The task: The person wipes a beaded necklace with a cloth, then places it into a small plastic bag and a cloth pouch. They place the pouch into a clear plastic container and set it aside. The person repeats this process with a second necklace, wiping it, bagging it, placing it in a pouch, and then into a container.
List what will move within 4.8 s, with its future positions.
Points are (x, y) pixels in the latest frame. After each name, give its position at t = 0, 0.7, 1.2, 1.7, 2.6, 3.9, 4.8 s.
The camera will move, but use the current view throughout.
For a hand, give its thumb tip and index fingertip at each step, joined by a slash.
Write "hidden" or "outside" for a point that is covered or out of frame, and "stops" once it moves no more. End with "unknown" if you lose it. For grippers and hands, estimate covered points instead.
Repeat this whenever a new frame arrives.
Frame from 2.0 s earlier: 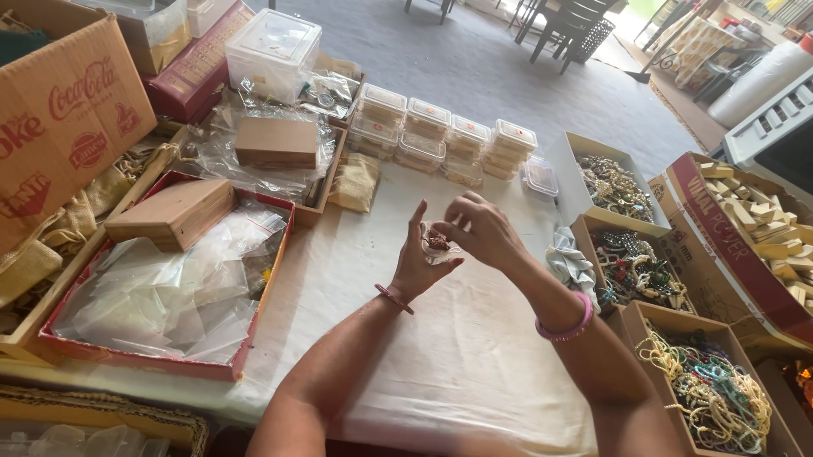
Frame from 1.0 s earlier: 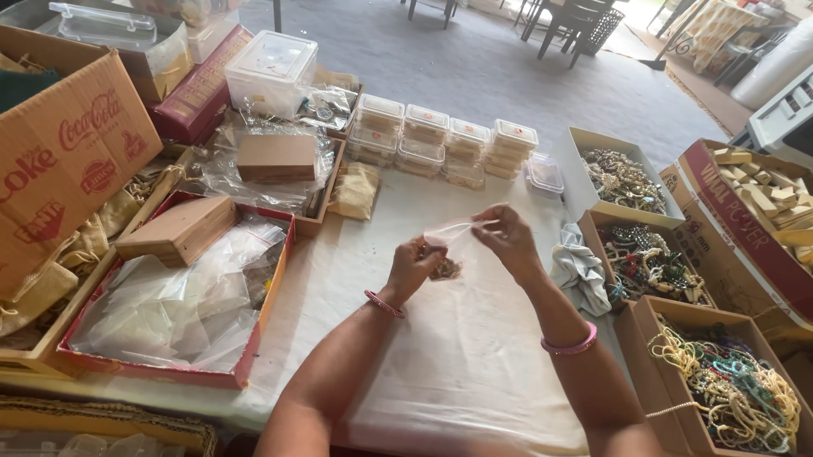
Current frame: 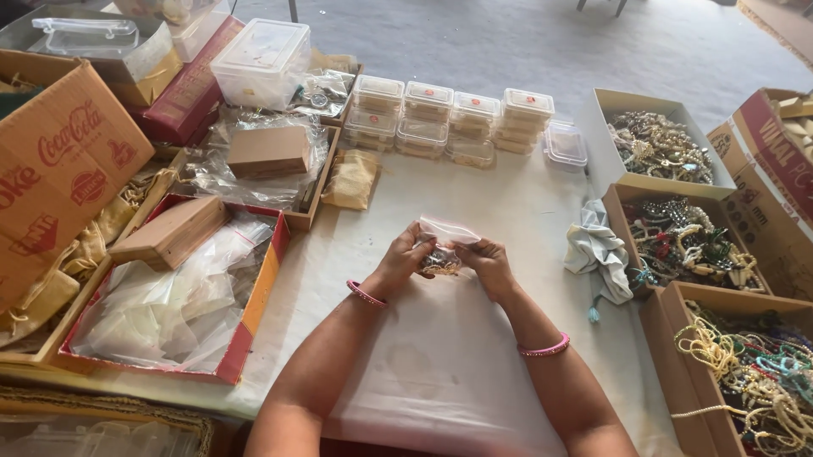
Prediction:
dark beaded necklace: (440, 261) (435, 248) (433, 255) (438, 246) (441, 250) (446, 240) hidden
beige cloth pouch: hidden hidden hidden hidden outside (408, 223) (420, 219)
left hand: (432, 240)/(437, 228) (425, 236)/(430, 236) (416, 234)/(411, 226) outside outside (420, 231)/(421, 223) (438, 245)/(445, 238)
right hand: (459, 249)/(452, 242) (446, 256)/(451, 241) (439, 251)/(440, 241) (447, 245)/(449, 235) (448, 249)/(453, 238) (456, 238)/(457, 232) (448, 246)/(451, 233)

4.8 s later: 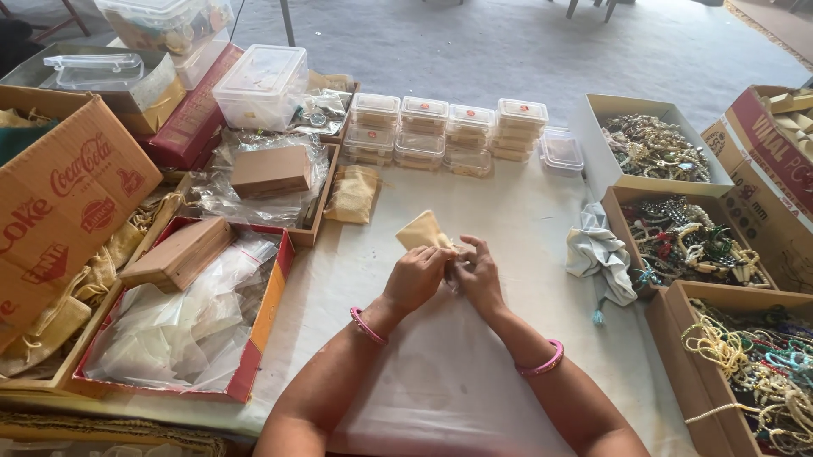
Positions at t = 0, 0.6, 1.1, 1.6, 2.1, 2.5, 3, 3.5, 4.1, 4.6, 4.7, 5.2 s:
small clear zip bag: (456, 264) (435, 273) (433, 284) hidden hidden hidden hidden hidden hidden hidden hidden hidden
beige cloth pouch: (424, 235) (427, 235) (426, 243) (419, 240) (424, 237) (426, 235) (427, 241) (425, 247) (424, 246) (433, 269) (434, 240) (431, 235)
left hand: (443, 260)/(450, 253) (419, 255)/(414, 237) (423, 258)/(425, 238) (426, 258)/(422, 231) (426, 259)/(422, 249) (420, 257)/(420, 251) (421, 275)/(425, 241) (424, 263)/(426, 254) (418, 270)/(420, 246) (426, 240)/(429, 246) (427, 239)/(424, 235) (420, 243)/(418, 236)
right hand: (453, 261)/(456, 247) (433, 294)/(439, 248) (431, 293)/(434, 263) (429, 254)/(425, 237) (430, 257)/(436, 249) (439, 260)/(437, 256) (435, 266)/(430, 243) (417, 286)/(429, 232) (431, 272)/(428, 247) (446, 244)/(444, 246) (444, 243)/(445, 239) (446, 255)/(445, 249)

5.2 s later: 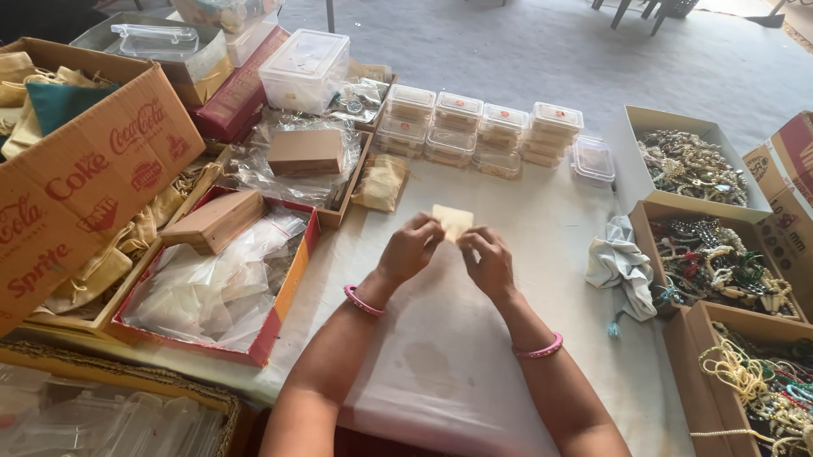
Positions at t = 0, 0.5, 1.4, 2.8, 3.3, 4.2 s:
beige cloth pouch: (451, 223) (443, 240) (445, 237) (442, 242) (438, 258) (434, 256)
left hand: (440, 230)/(439, 223) (424, 242)/(427, 241) (437, 264)/(436, 255) (441, 241)/(436, 238) (433, 266)/(440, 243) outside
right hand: (464, 245)/(463, 239) (468, 251)/(459, 246) (452, 264)/(446, 255) (447, 259)/(445, 243) (437, 266)/(439, 246) (446, 264)/(443, 250)

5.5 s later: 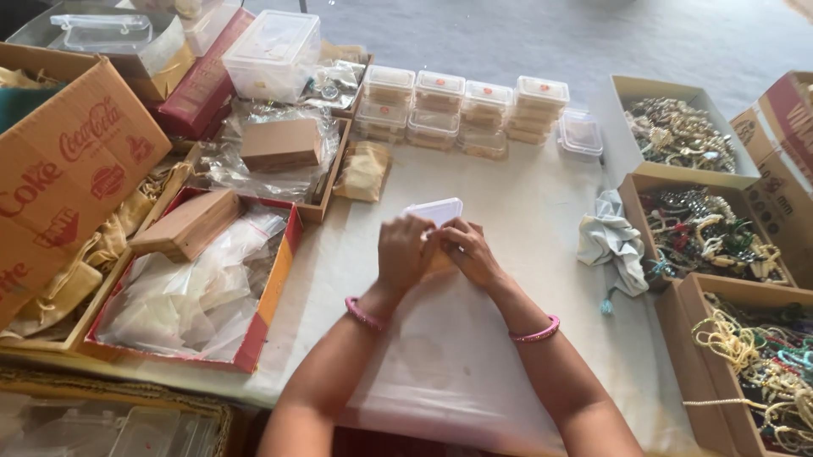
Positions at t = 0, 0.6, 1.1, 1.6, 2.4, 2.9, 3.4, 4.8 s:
small clear lidded plastic container: (434, 226) (442, 240) (443, 243) (445, 253) (441, 254) (447, 248) (447, 243) (495, 139)
left hand: (440, 232)/(429, 226) (455, 287)/(436, 241) (440, 255)/(432, 249) (447, 265)/(418, 195) (445, 272)/(436, 237) (441, 265)/(437, 227) (436, 254)/(430, 227) (477, 242)/(462, 202)
right hand: (442, 245)/(435, 236) (451, 241)/(446, 241) (444, 247)/(451, 250) (479, 230)/(472, 225) (453, 263)/(452, 235) (457, 261)/(466, 223) (460, 254)/(471, 223) (502, 154)/(508, 139)

